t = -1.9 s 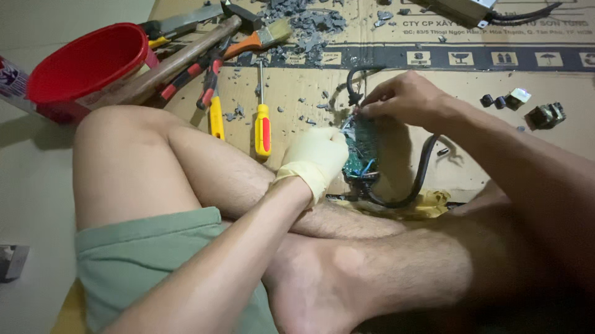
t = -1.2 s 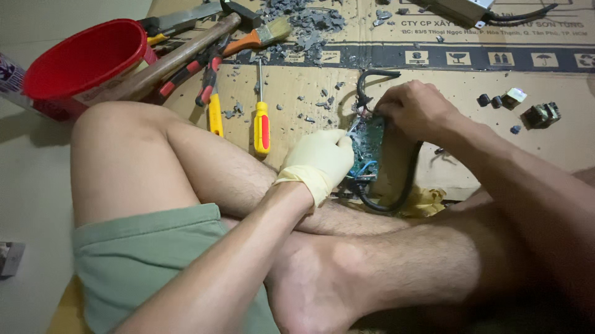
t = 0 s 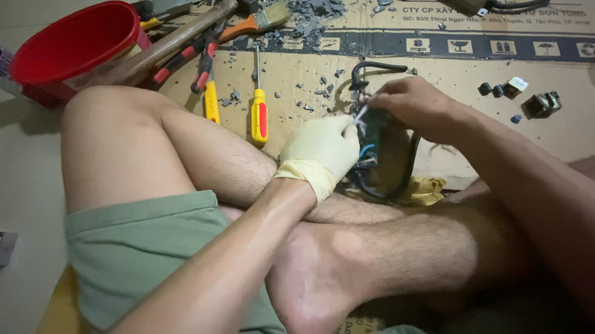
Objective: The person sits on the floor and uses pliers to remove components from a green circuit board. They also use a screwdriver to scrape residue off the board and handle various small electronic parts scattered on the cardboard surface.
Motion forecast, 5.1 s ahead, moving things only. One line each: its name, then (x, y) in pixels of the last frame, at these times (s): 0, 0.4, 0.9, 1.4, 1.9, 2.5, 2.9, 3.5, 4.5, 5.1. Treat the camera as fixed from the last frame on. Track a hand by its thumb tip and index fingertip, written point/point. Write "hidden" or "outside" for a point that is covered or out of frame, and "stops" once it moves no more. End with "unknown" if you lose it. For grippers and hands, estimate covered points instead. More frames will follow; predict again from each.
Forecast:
green circuit board with black cables: (374, 135) (336, 96) (338, 98) (337, 93) (335, 94) (331, 96) (333, 95) (332, 90) (329, 103) (329, 101)
amber-handled screwdriver: (356, 122) (344, 108) (344, 121) (364, 118) hidden hidden hidden (363, 98) (347, 122) (349, 119)
left hand: (351, 122)/(354, 132) (338, 110)/(341, 111) (339, 127)/(341, 140) (358, 120)/(361, 128) (356, 123)/(356, 132) (359, 118)/(359, 126) (356, 120)/(360, 129) (362, 108)/(364, 111) (343, 126)/(347, 123) (345, 129)/(349, 129)
right hand: (369, 99)/(372, 100) (373, 104)/(384, 115) (380, 116)/(375, 92) (368, 117)/(368, 89) (370, 116)/(367, 91) (373, 115)/(365, 96) (369, 116)/(366, 93) (373, 115)/(368, 93) (360, 114)/(362, 107) (358, 114)/(371, 96)

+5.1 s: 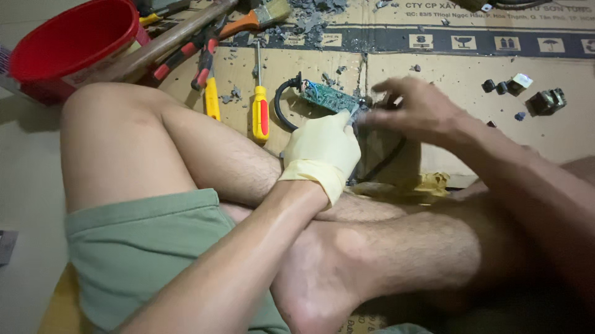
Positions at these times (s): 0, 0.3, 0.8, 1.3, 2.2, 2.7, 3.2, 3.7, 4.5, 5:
green circuit board with black cables: (331, 98) (332, 98) (334, 95) (332, 94) (335, 91) (335, 89) (338, 94) (348, 91) (339, 90) (358, 87)
amber-handled screwdriver: (352, 117) (357, 125) hidden hidden hidden hidden (371, 113) (326, 85) stops
red and black pliers: (198, 49) (198, 49) (198, 49) (198, 49) (198, 49) (198, 49) (198, 49) (198, 49) (205, 42) (239, 73)
orange-handled paintbrush: (256, 19) (256, 19) (256, 19) (256, 19) (256, 19) (256, 19) (256, 19) (256, 19) (256, 19) (278, 28)
yellow-handled knife: (211, 89) (211, 89) (211, 89) (211, 89) (211, 89) (211, 89) (211, 89) (211, 89) (211, 89) (215, 59)
left hand: (348, 127)/(351, 127) (347, 134)/(345, 136) (352, 122)/(354, 121) (354, 116)/(353, 124) (358, 122)/(355, 128) (352, 119)/(345, 124) (346, 128)/(344, 134) (309, 87)/(315, 99) (221, 66)/(209, 69) (246, 94)/(227, 88)
right hand: (361, 111)/(374, 93) (363, 134)/(370, 102) (361, 132)/(372, 105) (359, 128)/(371, 105) (361, 125)/(372, 104) (359, 128)/(374, 105) (357, 127)/(376, 105) (351, 122)/(372, 102) (371, 84)/(355, 100) (380, 78)/(360, 91)

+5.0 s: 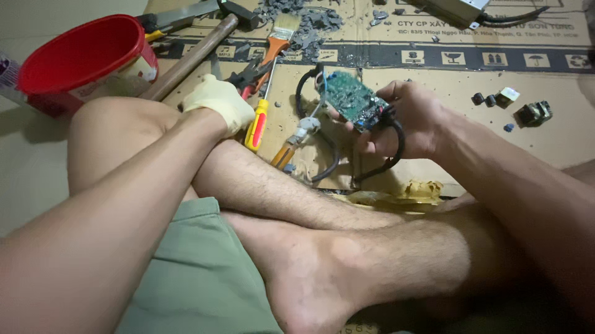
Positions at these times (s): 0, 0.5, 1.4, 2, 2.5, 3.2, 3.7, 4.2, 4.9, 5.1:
green circuit board with black cables: (353, 99) (385, 63) (416, 86) (433, 92) (429, 87) stops
red and black pliers: (240, 86) (242, 86) (241, 82) (344, 101) (375, 116) (368, 117) (374, 134) (372, 123) (372, 126) (377, 124)
yellow-handled knife: (217, 72) (234, 107) stops
left hand: (246, 106)/(228, 100) (242, 103)/(229, 99) (244, 97)/(229, 88) (358, 103)/(352, 117) (379, 143)/(371, 148) (391, 148)/(381, 151) (369, 154)/(360, 157) (364, 153)/(364, 154) (352, 145)/(347, 131) (356, 137)/(350, 119)
right hand: (374, 92)/(355, 104) (410, 42)/(368, 58) (458, 67)/(400, 66) (477, 62)/(440, 77) (498, 43)/(427, 63) (495, 37)/(435, 56) (494, 41)/(437, 60) (498, 36)/(434, 55) (492, 28)/(428, 55) (491, 29)/(424, 54)

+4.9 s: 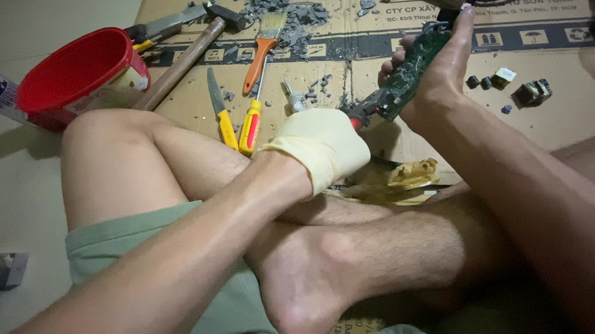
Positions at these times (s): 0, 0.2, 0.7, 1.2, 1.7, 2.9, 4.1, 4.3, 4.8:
green circuit board with black cables: (412, 71) (412, 72) (412, 77) (418, 72) (415, 60) (417, 56) (390, 69) stops
red and black pliers: (355, 119) (360, 116) (360, 126) (349, 134) (356, 128) (380, 136) (337, 141) (337, 143) (332, 141)
left hand: (340, 140)/(335, 126) (343, 131)/(337, 114) (352, 155)/(341, 127) (345, 157)/(327, 132) (343, 159)/(336, 138) (383, 172)/(382, 175) (353, 169)/(349, 163) (356, 171)/(355, 166) (342, 167)/(349, 175)
right hand: (470, 8)/(408, 42) (469, 9)/(404, 41) (465, 17)/(411, 43) (477, 20)/(415, 42) (468, 12)/(412, 39) (470, 11)/(411, 40) (362, 84)/(357, 81) (362, 92)/(358, 90) (438, 50)/(454, 46)

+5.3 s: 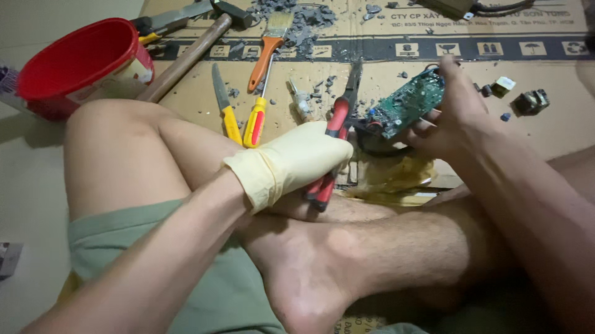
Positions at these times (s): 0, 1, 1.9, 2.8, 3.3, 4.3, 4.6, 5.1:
green circuit board with black cables: (407, 103) (408, 85) (393, 84) (416, 95) (397, 96) (400, 98) (400, 98) (397, 101)
red and black pliers: (338, 126) (328, 119) (340, 132) (371, 131) (332, 132) (308, 107) (276, 100) (206, 57)
left hand: (340, 155)/(332, 165) (309, 141)/(298, 111) (321, 143)/(310, 154) (358, 169)/(353, 176) (336, 158)/(341, 170) (314, 130)/(319, 125) (286, 112)/(295, 112) (213, 75)/(205, 81)
right hand: (444, 61)/(432, 94) (405, 72)/(414, 85) (398, 76)/(402, 85) (471, 57)/(413, 70) (438, 54)/(456, 51) (496, 101)/(496, 90) (483, 103)/(481, 111) (423, 73)/(417, 86)

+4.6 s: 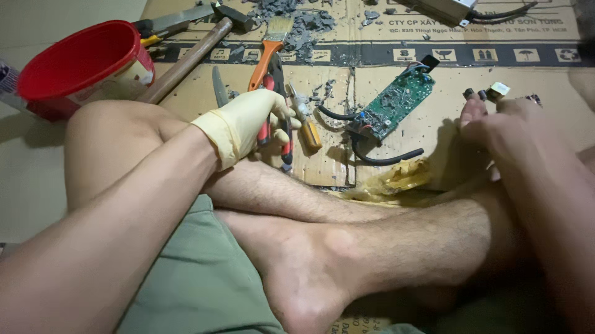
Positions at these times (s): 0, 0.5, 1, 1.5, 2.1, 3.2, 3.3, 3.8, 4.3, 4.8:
green circuit board with black cables: (396, 102) (393, 104) (399, 71) (367, 93) (371, 133) (371, 133) (371, 133) (371, 133) (371, 133) (342, 137)
amber-handled screwdriver: (303, 116) (303, 116) (303, 116) (303, 116) (307, 134) (312, 117) (312, 118) (305, 111) (291, 117) (310, 122)
red and black pliers: (275, 102) (207, 60) (212, 75) (206, 86) stops
yellow and red screwdriver: (265, 107) (265, 107) (265, 107) (258, 119) (237, 105) stops
left hand: (285, 114)/(294, 114) (213, 77)/(204, 83) (213, 78)/(195, 90) (268, 114)/(258, 105) (316, 109)/(296, 110) (315, 102)/(316, 117) (314, 104)/(309, 117) (303, 92)/(310, 109) (292, 90)/(301, 110) (312, 126)/(307, 132)
right hand: (477, 106)/(475, 114) (419, 77)/(413, 89) (422, 69)/(422, 75) (382, 95)/(365, 140) (343, 136)/(350, 170) (321, 123)/(326, 127) (315, 126)/(320, 128) (314, 123)/(319, 124) (350, 103)/(360, 102) (350, 131)/(356, 126)

